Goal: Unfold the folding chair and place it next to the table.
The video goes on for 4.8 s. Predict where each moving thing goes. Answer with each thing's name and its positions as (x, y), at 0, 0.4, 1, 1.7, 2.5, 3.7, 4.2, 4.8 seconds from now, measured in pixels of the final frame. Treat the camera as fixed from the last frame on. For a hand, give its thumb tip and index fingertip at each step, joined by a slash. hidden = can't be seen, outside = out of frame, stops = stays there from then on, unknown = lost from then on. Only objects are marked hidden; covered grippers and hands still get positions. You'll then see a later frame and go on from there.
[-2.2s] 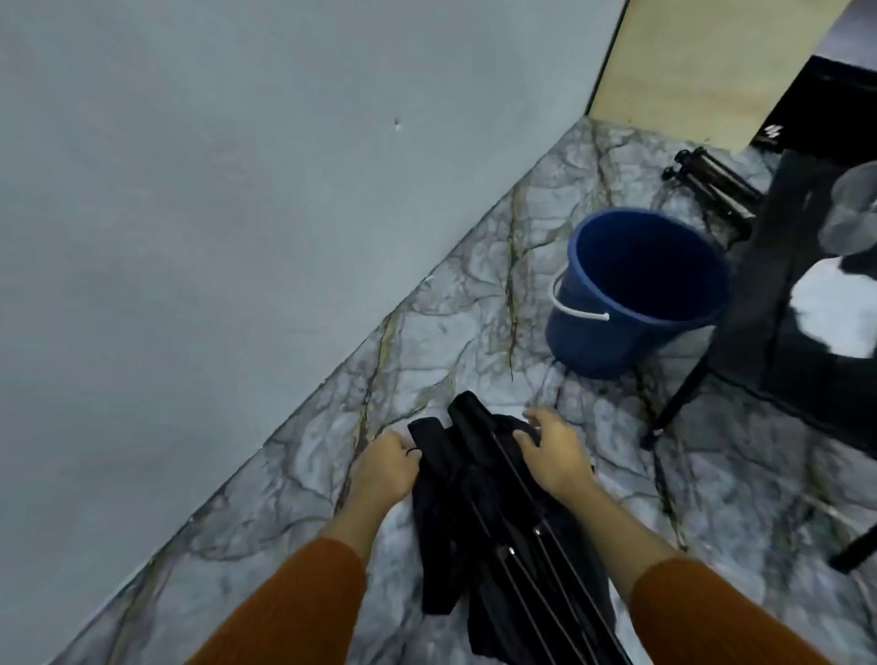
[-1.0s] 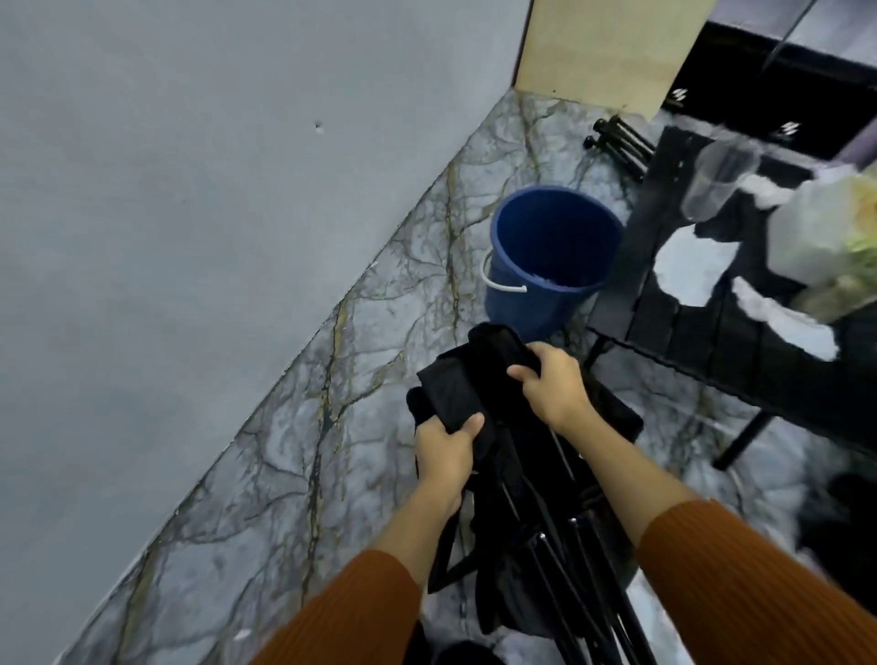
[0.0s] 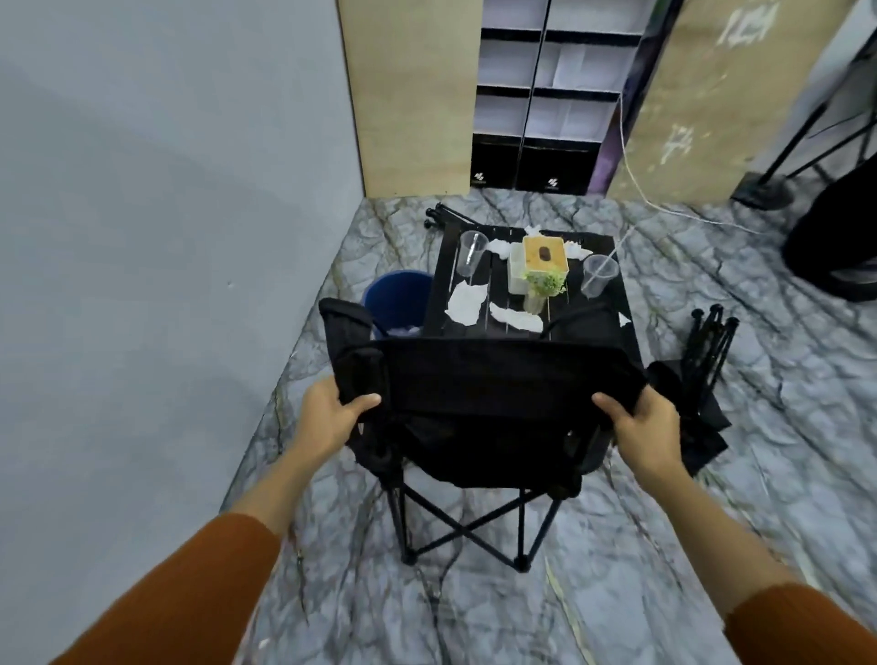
black folding camping chair: (482, 418) (503, 432) (494, 443) (502, 470) (510, 468) (402, 558) stops
left hand: (377, 396)/(368, 389) (418, 441)/(384, 445) (373, 476)/(365, 476) (387, 538)/(396, 524) (443, 504)/(436, 502) outside outside outside
right hand: (595, 393)/(600, 389) (616, 471)/(629, 461) (645, 507)/(653, 491) (714, 612)/(717, 595) (740, 582)/(759, 551) outside outside outside

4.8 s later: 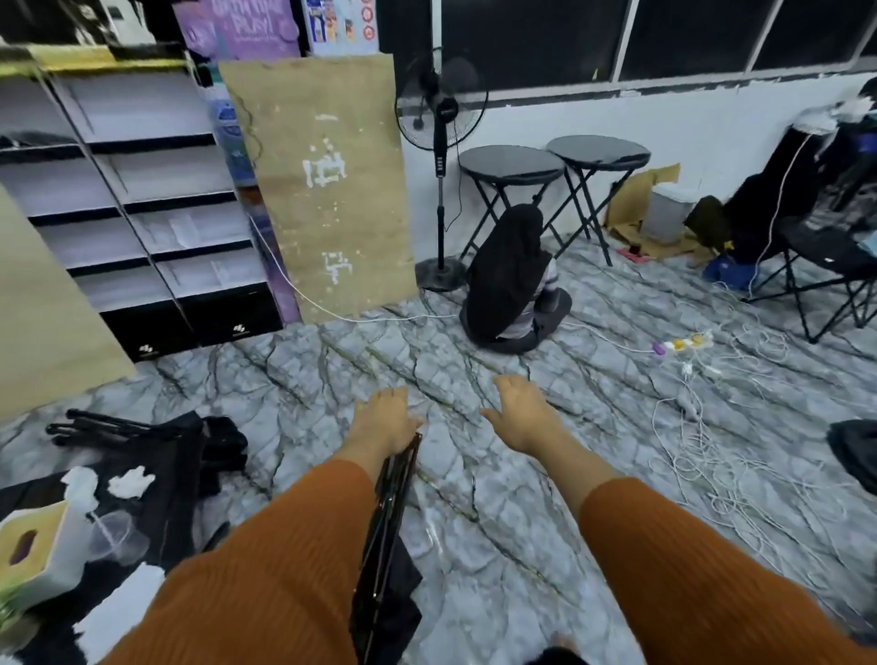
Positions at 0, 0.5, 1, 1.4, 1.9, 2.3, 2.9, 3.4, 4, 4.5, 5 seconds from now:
black folding camping chair: (386, 562) (386, 562) (386, 562) (386, 562) (364, 596) (352, 622) (341, 583) (312, 523) (314, 490) (326, 500) (322, 508)
left hand: (421, 415)/(401, 389) (387, 379)/(354, 368) (283, 461)/(240, 472) (313, 569)/(281, 607) (362, 646)/outside outside (331, 632)/(326, 643) (296, 475)/(283, 485) (398, 468)/(386, 463) (417, 459)/(407, 453) (420, 429)/(390, 436)
right hand: (484, 406)/(497, 376) (429, 349)/(421, 332) (318, 397)/(306, 395) (310, 486)/(292, 495) (346, 605)/(318, 625) outside (301, 632)/(290, 643) (284, 460)/(268, 466) (345, 324)/(343, 315) (363, 331)/(366, 330) (374, 321)/(354, 323)

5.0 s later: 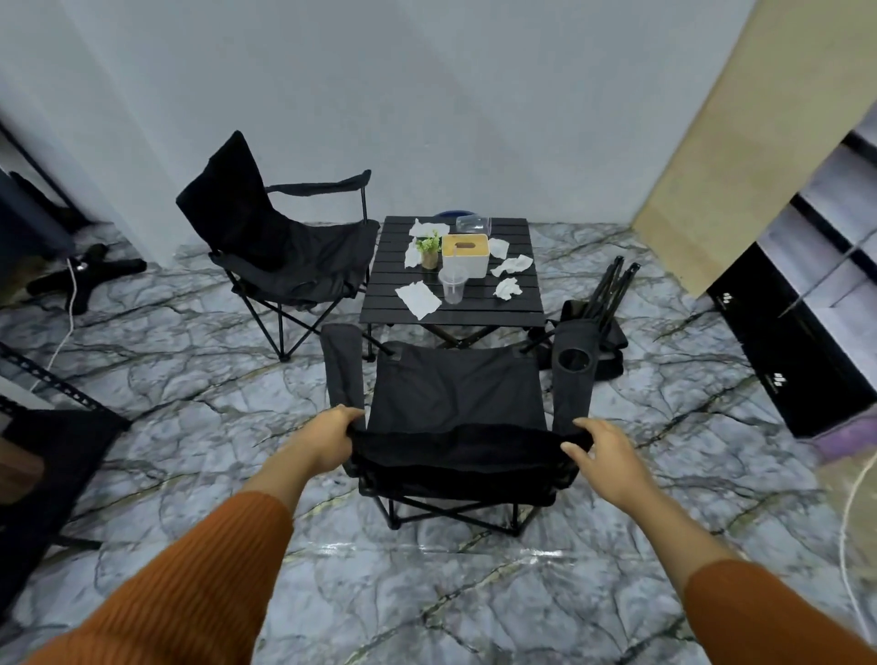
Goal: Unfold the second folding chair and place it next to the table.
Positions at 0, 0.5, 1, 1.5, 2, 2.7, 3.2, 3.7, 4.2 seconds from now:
black folding camping chair: (459, 425) (440, 384) stops
left hand: (340, 434)/(362, 409) (525, 431)/(518, 390) (695, 436)/(686, 388) (831, 348)/(803, 316) (859, 263)/(828, 244) (823, 169)/(794, 165) (779, 142)/(749, 139) (674, 130)/(649, 124) (642, 173)/(620, 178)
right hand: (565, 442)/(576, 419) (623, 470)/(659, 432) (750, 477)/(794, 450) outside outside (866, 174)/(871, 161) (810, 138)/(799, 127) (696, 119)/(680, 110) (639, 149)/(614, 147)

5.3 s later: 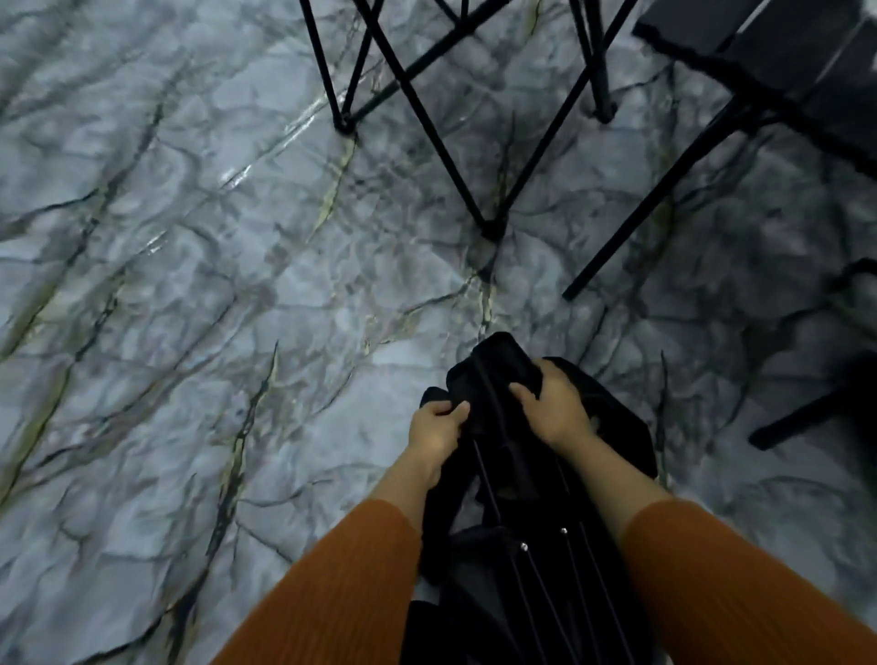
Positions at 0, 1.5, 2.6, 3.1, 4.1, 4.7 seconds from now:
black folding camping chair: (528, 507) hidden hidden hidden outside outside

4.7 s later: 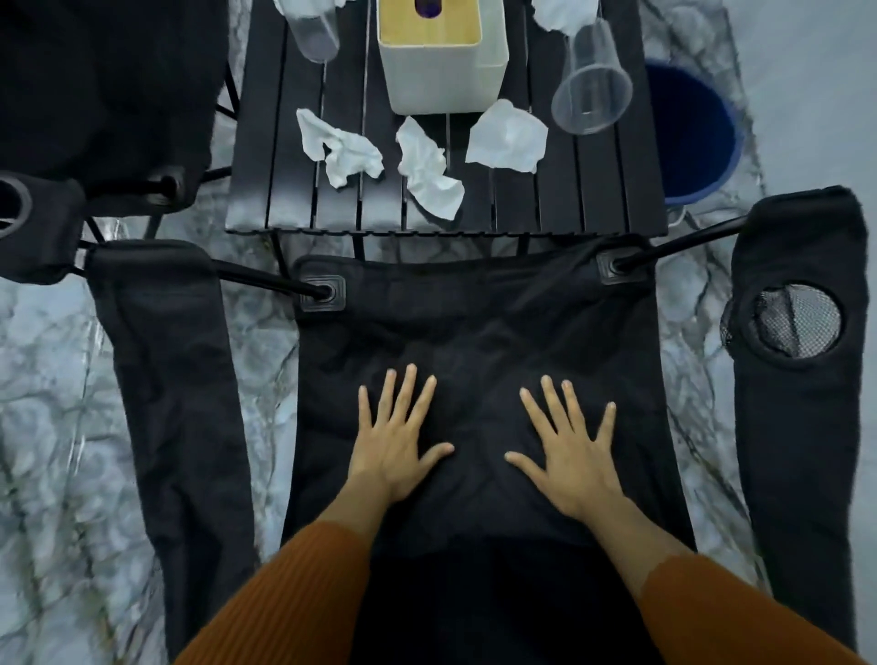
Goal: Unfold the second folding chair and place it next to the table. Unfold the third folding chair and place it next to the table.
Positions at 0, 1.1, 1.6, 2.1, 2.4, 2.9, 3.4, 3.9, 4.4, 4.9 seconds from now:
left hand: (453, 440)/(426, 375) (89, 545)/(78, 459) unknown
right hand: (507, 449)/(529, 387) (488, 463)/(483, 334) unknown

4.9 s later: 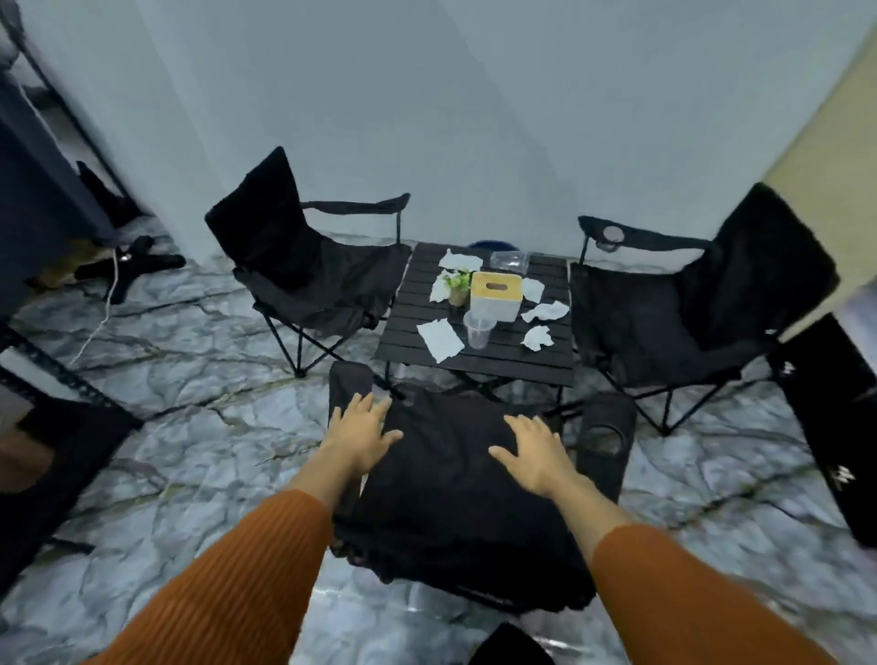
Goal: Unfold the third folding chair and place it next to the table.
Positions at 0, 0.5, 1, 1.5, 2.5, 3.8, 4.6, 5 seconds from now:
black folding camping chair: (466, 494) (463, 502) (451, 480) (445, 487) (451, 470) stops
left hand: (400, 429)/(388, 395) (332, 567)/(337, 539) (295, 492)/(317, 493) (317, 520)/(331, 514) (429, 468)/(420, 432) (430, 422)/(423, 404) (330, 443)/(308, 469) (324, 478)/(324, 471)
right hand: (491, 444)/(508, 415) (614, 602)/(601, 598) (604, 562)/(573, 555) (543, 568)/(540, 572) (467, 477)/(484, 447) (494, 449)/(508, 428) (512, 542)/(530, 512) (584, 530)/(561, 510)

